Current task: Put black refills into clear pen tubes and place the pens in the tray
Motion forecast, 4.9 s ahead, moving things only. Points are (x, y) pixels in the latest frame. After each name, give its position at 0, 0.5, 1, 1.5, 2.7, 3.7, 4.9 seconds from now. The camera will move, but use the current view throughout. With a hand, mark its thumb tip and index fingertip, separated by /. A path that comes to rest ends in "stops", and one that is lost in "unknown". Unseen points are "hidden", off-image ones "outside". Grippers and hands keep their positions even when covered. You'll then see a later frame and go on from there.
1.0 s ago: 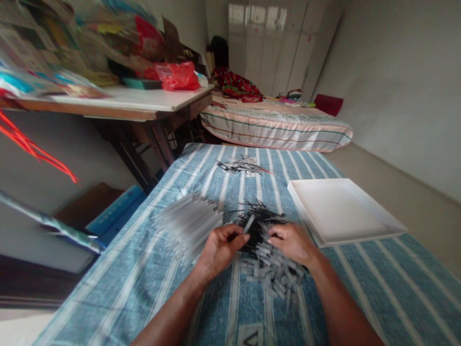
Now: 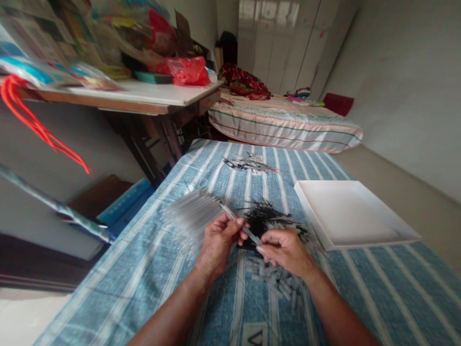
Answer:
clear pen tube: (240, 225) (240, 224) (255, 216) (327, 221) hidden hidden hidden
gray pen cap: (262, 247) (255, 241) (270, 227) hidden hidden hidden hidden
left hand: (244, 221)/(243, 224) (248, 223)/(246, 227) (254, 224)/(254, 222) (259, 234)/(258, 238) (255, 234)/(254, 238) (240, 239)/(241, 240) (245, 230)/(250, 224)
right hand: (259, 250)/(262, 251) (256, 248)/(259, 252) (276, 229)/(275, 235) (323, 224)/(321, 225) (327, 227)/(329, 234) (272, 227)/(272, 229) (279, 222)/(277, 224)

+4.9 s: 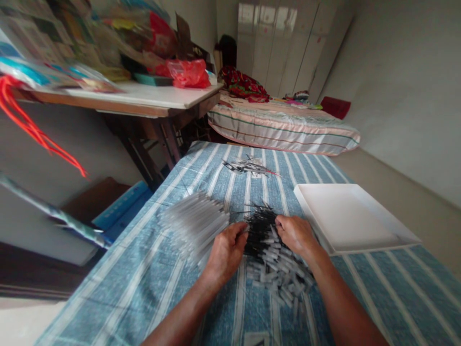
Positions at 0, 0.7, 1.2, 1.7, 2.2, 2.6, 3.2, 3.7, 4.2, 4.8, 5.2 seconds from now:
clear pen tube: hidden (240, 230) (241, 232) (246, 244) (243, 231) (243, 232) (246, 237) (254, 246) stops
black pen refill: hidden (268, 223) (268, 224) (271, 224) (274, 224) (275, 225) (277, 227) (278, 228) (272, 231) (269, 233) (266, 233)
left hand: (246, 234)/(251, 229) (245, 234)/(249, 225) (245, 234)/(251, 227) (255, 248)/(263, 251) (253, 233)/(255, 225) (252, 234)/(255, 224) (256, 239)/(259, 228) (266, 249)/(269, 241) (264, 245)/(266, 238) stops

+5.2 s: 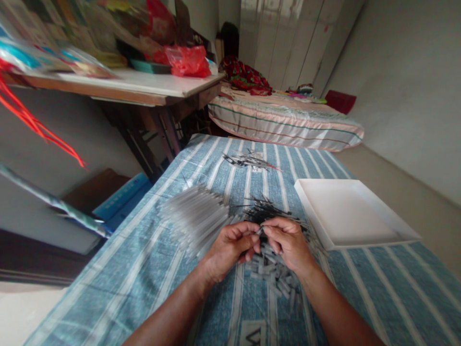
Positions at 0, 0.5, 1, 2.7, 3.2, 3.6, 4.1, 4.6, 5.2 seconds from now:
clear pen tube: (252, 237) (254, 240) (256, 242) (259, 242) (252, 245) (249, 231) (234, 218) (238, 220) (237, 221)
left hand: (261, 237)/(264, 233) (263, 242)/(265, 239) (264, 246)/(266, 247) unknown
right hand: (265, 228)/(263, 230) (267, 237)/(262, 235) (266, 240)/(264, 239) (270, 231)/(282, 246) (270, 226)/(281, 242) (268, 225)/(276, 230) (262, 240)/(269, 243) (258, 239)/(263, 243) (258, 238)/(262, 246)

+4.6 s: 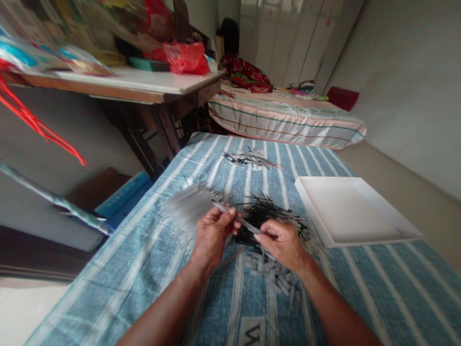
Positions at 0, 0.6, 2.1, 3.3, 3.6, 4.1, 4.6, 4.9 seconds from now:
left hand: (237, 211)/(234, 213) (239, 214)/(234, 214) (236, 229)/(234, 229) (232, 232)/(235, 232) (231, 233)/(235, 233) (241, 225)/(240, 230) (247, 227)/(247, 232) (249, 229)/(249, 235)
right hand: (257, 237)/(262, 241) (257, 236)/(261, 244) (328, 227)/(324, 231) (259, 228)/(261, 230) (260, 230)/(259, 229) (264, 219)/(262, 222) (277, 211)/(276, 216) (282, 211)/(280, 215)

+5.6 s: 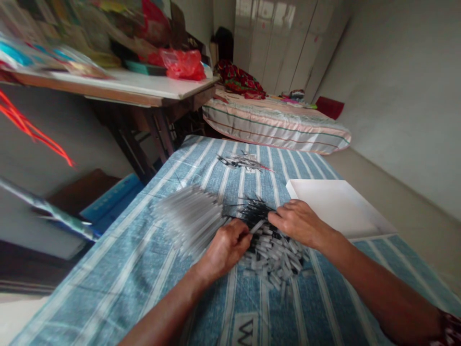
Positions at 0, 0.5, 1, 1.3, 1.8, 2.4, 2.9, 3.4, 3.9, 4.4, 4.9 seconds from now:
left hand: (249, 236)/(249, 242) (257, 245)/(258, 245) (254, 237)/(254, 233) (252, 233)/(249, 229) (252, 235)/(250, 231) (257, 241)/(253, 240) (259, 243)/(254, 242) (259, 246)/(255, 245) stops
right hand: (278, 219)/(276, 221) (275, 224)/(276, 226) (273, 232)/(266, 229) (265, 251)/(265, 255) (260, 254)/(263, 260) (272, 229)/(271, 226) (270, 228)/(269, 227) (270, 234)/(271, 235) (267, 233)/(267, 236) (266, 232)/(265, 231) (265, 229)/(271, 242)

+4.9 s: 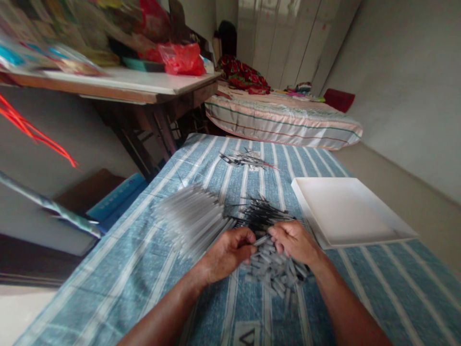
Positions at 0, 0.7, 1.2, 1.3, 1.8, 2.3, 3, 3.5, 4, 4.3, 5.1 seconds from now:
clear pen tube: (255, 245) (256, 245) (250, 246) (250, 243) (247, 229) (236, 225) (235, 223) (235, 223) (236, 222) (268, 210) hidden
gray pen cap: hidden hidden hidden hidden hidden hidden (258, 246) (253, 239) (251, 234) (283, 220) hidden
left hand: (259, 250)/(254, 250) (258, 250)/(255, 250) (253, 248)/(255, 251) (253, 247)/(255, 251) (251, 232)/(249, 238) (241, 219)/(236, 221) (238, 217)/(234, 218) (241, 219)/(237, 221) (245, 220)/(243, 223) (254, 229)/(249, 226) (231, 244)/(228, 252)
right hand: (268, 232)/(275, 246) (268, 234)/(271, 241) (266, 232)/(278, 246) (266, 231)/(278, 245) (269, 240)/(269, 243) (270, 246)/(269, 247) (259, 247)/(260, 251) (257, 243)/(253, 247) (253, 238)/(255, 244) (286, 222)/(286, 229) (326, 228)/(328, 236)

